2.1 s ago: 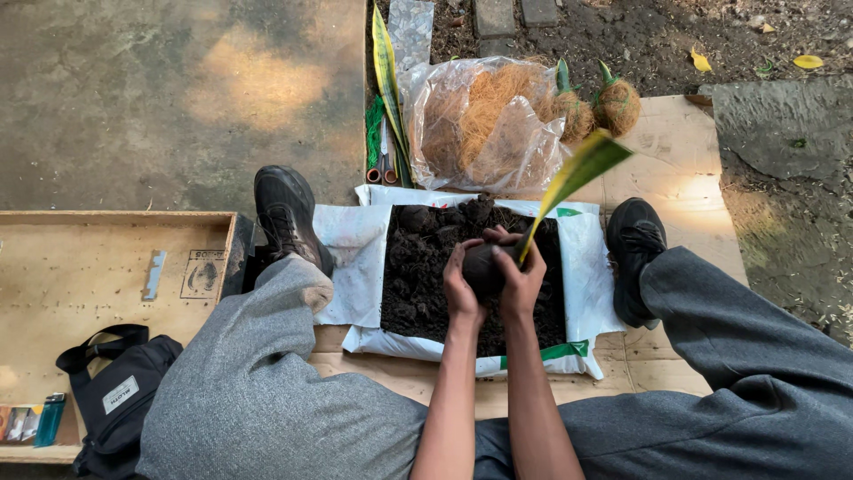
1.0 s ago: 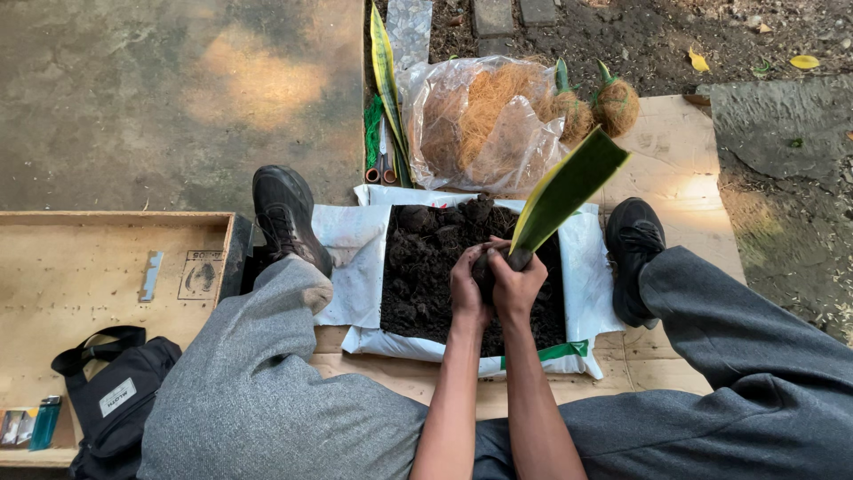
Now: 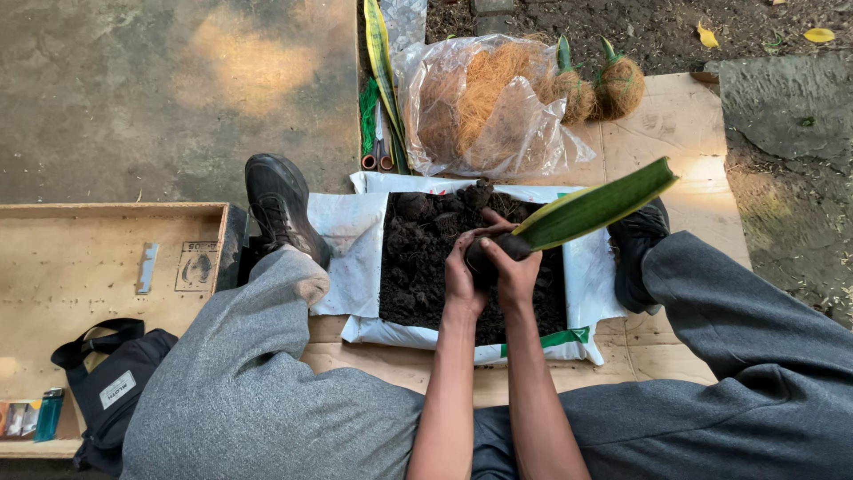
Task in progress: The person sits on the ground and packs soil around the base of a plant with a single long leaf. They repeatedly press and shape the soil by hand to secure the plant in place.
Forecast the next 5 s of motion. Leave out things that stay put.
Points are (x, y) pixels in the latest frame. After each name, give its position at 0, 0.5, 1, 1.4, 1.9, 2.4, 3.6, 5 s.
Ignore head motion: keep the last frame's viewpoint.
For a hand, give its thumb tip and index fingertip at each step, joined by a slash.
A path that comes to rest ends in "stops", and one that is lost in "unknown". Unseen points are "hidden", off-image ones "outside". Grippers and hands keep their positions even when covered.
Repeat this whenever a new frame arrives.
long-leaf plant with soil ball: (513, 247) (509, 245) (516, 249) (515, 254) (500, 254) (509, 249) (517, 242) (492, 235)
right hand: (485, 244)/(491, 227) (514, 230)/(501, 228) (496, 238)/(498, 227) (493, 247)/(497, 235) (503, 240)/(496, 226) (524, 232)/(511, 231) (499, 231)/(509, 229) (474, 232)/(478, 222)

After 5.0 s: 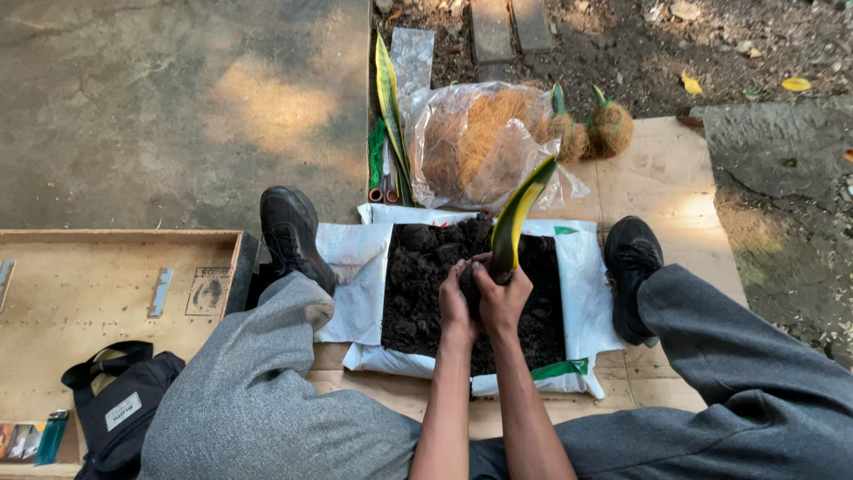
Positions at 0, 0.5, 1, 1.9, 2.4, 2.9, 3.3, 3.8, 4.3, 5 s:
long-leaf plant with soil ball: (496, 271) (481, 258) (486, 262) (508, 249) (513, 246) (520, 243) (501, 253) (496, 266) (499, 230) (496, 167)
left hand: (458, 265)/(482, 257) (449, 263)/(473, 253) (457, 263)/(474, 262) (477, 256)/(484, 249) (507, 256)/(501, 249) (519, 261)/(498, 248) (506, 276)/(487, 261) (500, 285)/(483, 276) (497, 246)/(484, 238) (508, 89)/(502, 90)
right hand: (478, 267)/(483, 258) (479, 275)/(487, 245) (481, 272)/(476, 263) (520, 251)/(508, 245) (529, 242)/(518, 246) (529, 255)/(528, 250) (514, 265)/(514, 258) (510, 277)/(513, 272) (514, 242)/(521, 238) (530, 112)/(532, 108)

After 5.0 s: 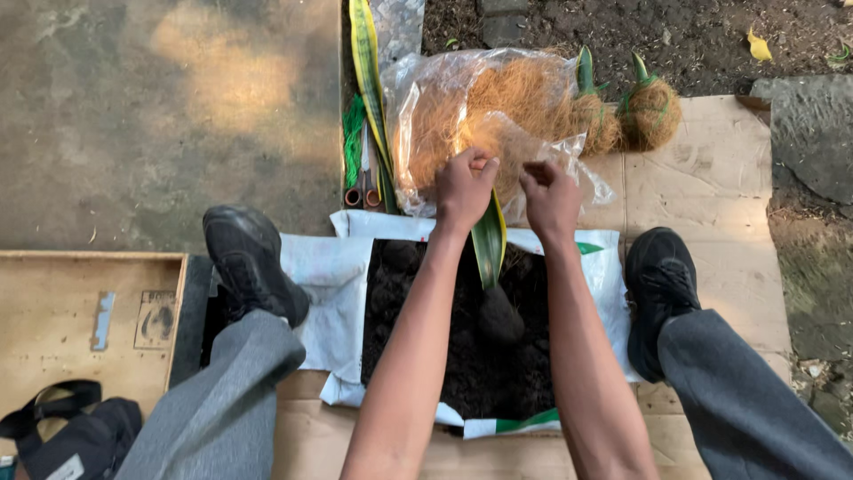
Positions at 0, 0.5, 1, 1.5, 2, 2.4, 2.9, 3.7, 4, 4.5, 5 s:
clump of brown coconut fiber: (507, 96) (487, 122) (500, 121) (500, 132) (509, 143) (500, 142) (503, 139) (523, 133) (524, 134) (526, 131) (545, 123)
clear plastic bag: (485, 133) (460, 175) (471, 172) (472, 188) (464, 186) (465, 184) (460, 182) (452, 177) (451, 180) (449, 171) (450, 183)
left hand: (497, 156)/(489, 153) (478, 144)/(462, 110) (478, 144)/(476, 146) (494, 170)/(487, 149) (494, 159)/(497, 147) (481, 178)/(463, 87) (478, 145)/(479, 128) (486, 137)/(436, 89) (482, 162)/(450, 135) (489, 182)/(465, 117) (446, 204)/(453, 163)
right hand: (525, 175)/(528, 165) (491, 163)/(506, 131) (499, 164)/(499, 144) (501, 162)/(506, 144) (503, 183)/(522, 160) (528, 151)/(530, 132) (511, 152)/(553, 87) (527, 143)/(521, 141) (530, 152)/(521, 154) (530, 136)/(520, 137) (559, 125)/(556, 122)

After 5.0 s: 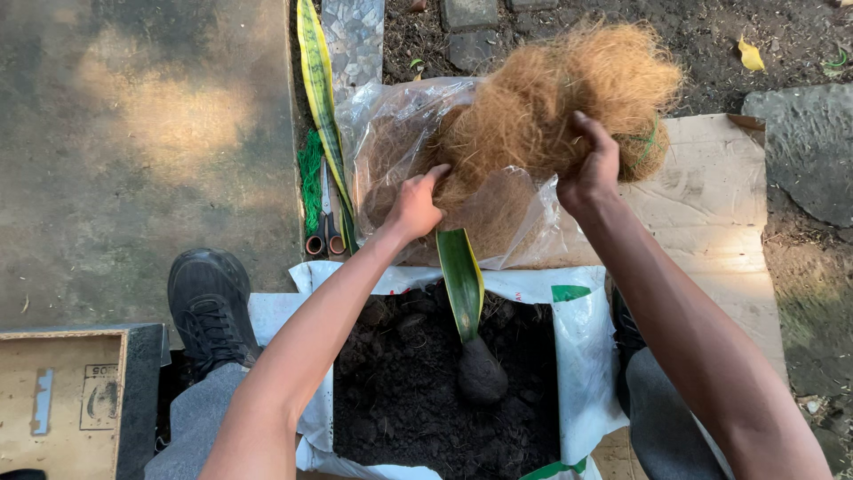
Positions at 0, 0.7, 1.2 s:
clump of brown coconut fiber: (557, 103) (538, 102) (544, 105)
left hand: (441, 207)/(448, 158) (463, 150)/(480, 159) (459, 196)/(428, 182)
right hand: (577, 119)/(573, 114) (533, 129)/(519, 124) (551, 128)/(536, 119)

